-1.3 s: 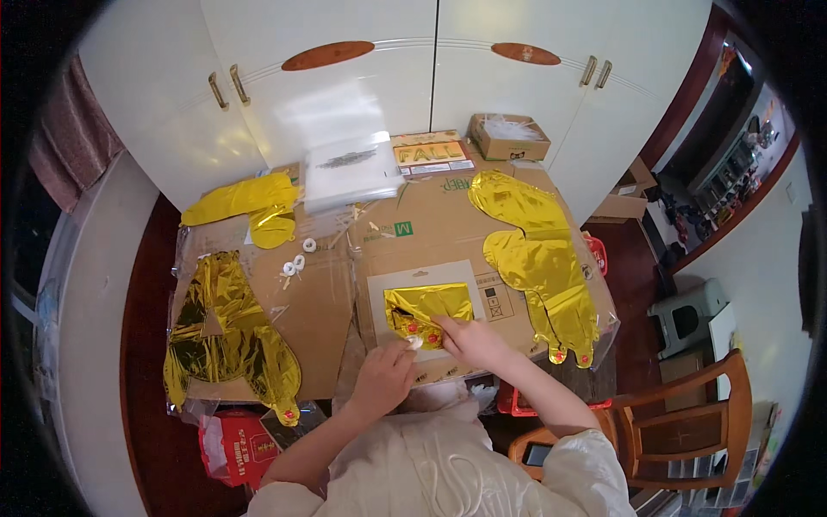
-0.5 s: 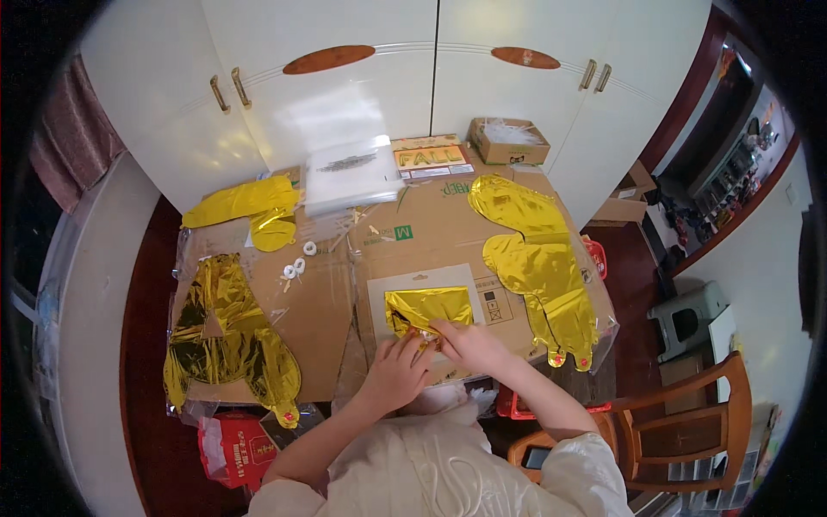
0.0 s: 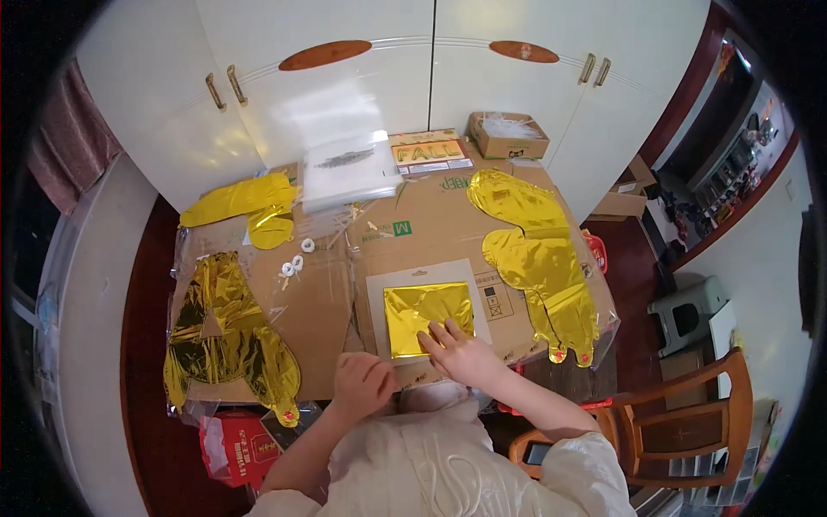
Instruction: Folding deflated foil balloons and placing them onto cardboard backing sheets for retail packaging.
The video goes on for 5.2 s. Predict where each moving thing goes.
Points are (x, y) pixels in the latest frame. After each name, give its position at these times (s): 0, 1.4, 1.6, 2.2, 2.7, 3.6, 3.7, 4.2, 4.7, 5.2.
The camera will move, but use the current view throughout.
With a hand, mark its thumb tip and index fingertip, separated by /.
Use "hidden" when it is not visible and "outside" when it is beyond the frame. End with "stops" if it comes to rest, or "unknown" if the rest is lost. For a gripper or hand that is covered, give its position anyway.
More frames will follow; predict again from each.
left hand: (394, 376)/(392, 370) (411, 355)/(411, 319) (427, 357)/(426, 310) (438, 365)/(440, 322) (419, 371)/(434, 328) (411, 369)/(439, 337) (412, 371)/(440, 340) (427, 373)/(442, 345) stops
right hand: (436, 355)/(427, 331) (443, 360)/(436, 339) (468, 343)/(463, 319) (480, 348)/(478, 320) (457, 385)/(444, 371) (451, 383)/(452, 363) (474, 363)/(473, 344) (491, 327)/(477, 313) (500, 331)/(476, 318) (497, 334)/(475, 323)

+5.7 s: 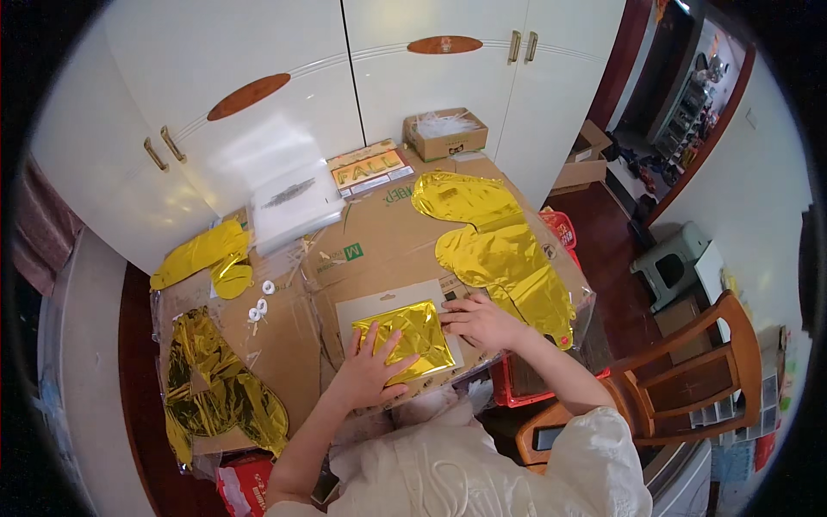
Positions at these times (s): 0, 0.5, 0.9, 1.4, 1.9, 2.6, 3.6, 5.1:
clear plastic bag: hidden hidden hidden hidden hidden hidden (298, 205) (373, 243)
left hand: (406, 389)/(415, 358) (407, 389)/(415, 357) (406, 389)/(414, 358) (407, 388)/(402, 344) (407, 389)/(400, 341) (407, 390)/(388, 339) (277, 241)/(279, 242) (422, 421)/(427, 410)
right hand: (459, 334)/(447, 329) (460, 327)/(445, 322) (415, 341)/(404, 308) (419, 341)/(417, 302) (439, 336)/(430, 307) (436, 345)/(426, 313) (441, 345)/(433, 314) (406, 295)/(405, 288)

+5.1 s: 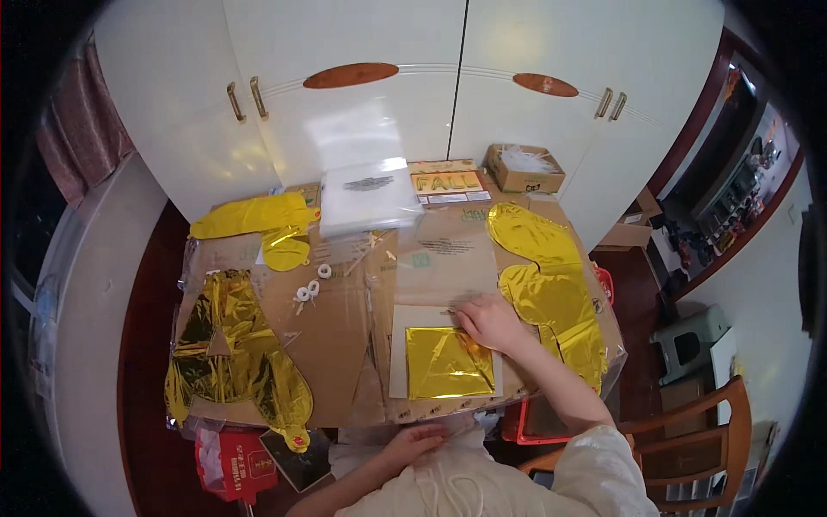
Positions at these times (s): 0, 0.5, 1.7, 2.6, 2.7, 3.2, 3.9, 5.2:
folded gold foil balloon: (448, 362) (434, 398) (407, 373) (411, 370) (407, 366) (411, 344) (416, 337) (428, 333)
cardboard backing sheet: (446, 353) (432, 389) (402, 364) (407, 362) (404, 358) (409, 339) (416, 331) (426, 326)
clear plastic bag: (443, 256) (443, 256) (425, 270) (420, 289) (413, 289) (418, 301) (427, 298) (436, 305)
left hand: (441, 439)/(446, 429) (440, 425)/(445, 415) (413, 401)/(416, 388) (415, 397)/(416, 384) (414, 391)/(414, 378) (418, 373)/(418, 361) (414, 369)/(416, 362) (421, 368)/(427, 360)
right hand: (462, 315)/(462, 308) (462, 316)/(461, 303) (430, 318)/(431, 313) (392, 312)/(397, 308) (394, 322)/(396, 317) (387, 336)/(388, 333) (418, 338)/(425, 332) (436, 354)/(435, 338)

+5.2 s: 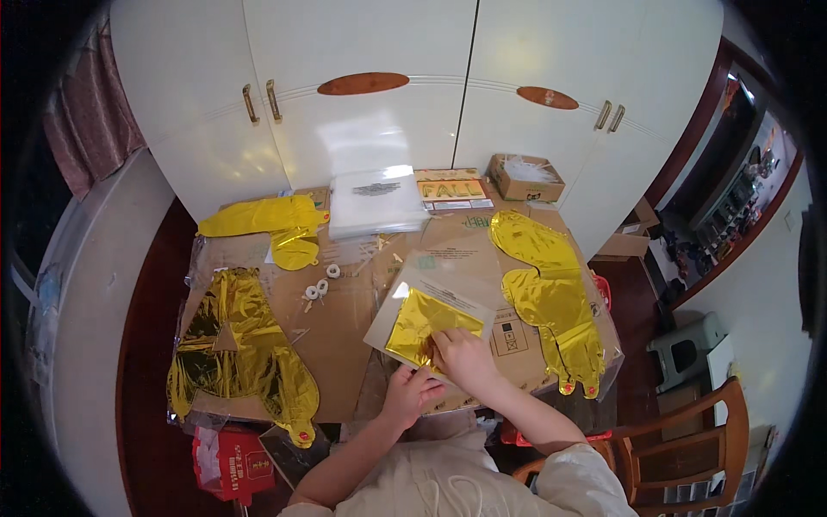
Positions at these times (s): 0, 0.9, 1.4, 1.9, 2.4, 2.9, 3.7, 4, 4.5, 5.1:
folded gold foil balloon: (433, 332) (431, 328) (425, 327) (420, 327) (420, 359) (416, 363) (408, 363) stops
cardboard backing sheet: (432, 326) (428, 322) (421, 319) (415, 321) (416, 354) (411, 359) (403, 360) stops
clear plastic bag: (442, 305) (436, 303) (425, 308) (415, 323) (415, 360) (412, 365) (403, 366) stops
left hand: (425, 366)/(431, 359) (423, 367)/(426, 359) (417, 365)/(416, 359) (416, 366)/(418, 369) (412, 403)/(420, 401) (416, 415)/(424, 410) (432, 437)/(424, 412) (433, 438)/(412, 398) (421, 443)/(404, 400) (387, 434)/(386, 418)
right hand: (441, 353)/(440, 337) (433, 351)/(433, 341) (427, 369)/(419, 351) (422, 382)/(410, 356) (427, 403)/(417, 387) (426, 412)/(417, 394) (432, 411)/(418, 394) (444, 407)/(434, 391) (458, 404)/(451, 391) (454, 401)/(446, 391)

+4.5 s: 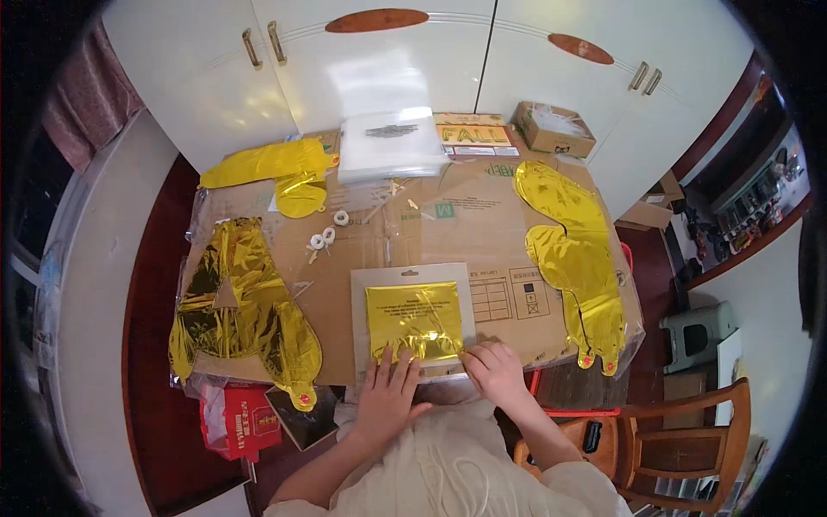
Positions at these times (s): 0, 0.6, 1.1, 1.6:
small white ribbon roll: (317, 240) (317, 240) (317, 241) (359, 357)
left hand: (428, 409)/(413, 361) (392, 400)/(393, 382) (318, 248)/(317, 243) (358, 371)/(357, 363)
right hand: (471, 369)/(465, 354) (467, 366)/(459, 355) (433, 366)/(424, 351) (422, 364)/(419, 350)

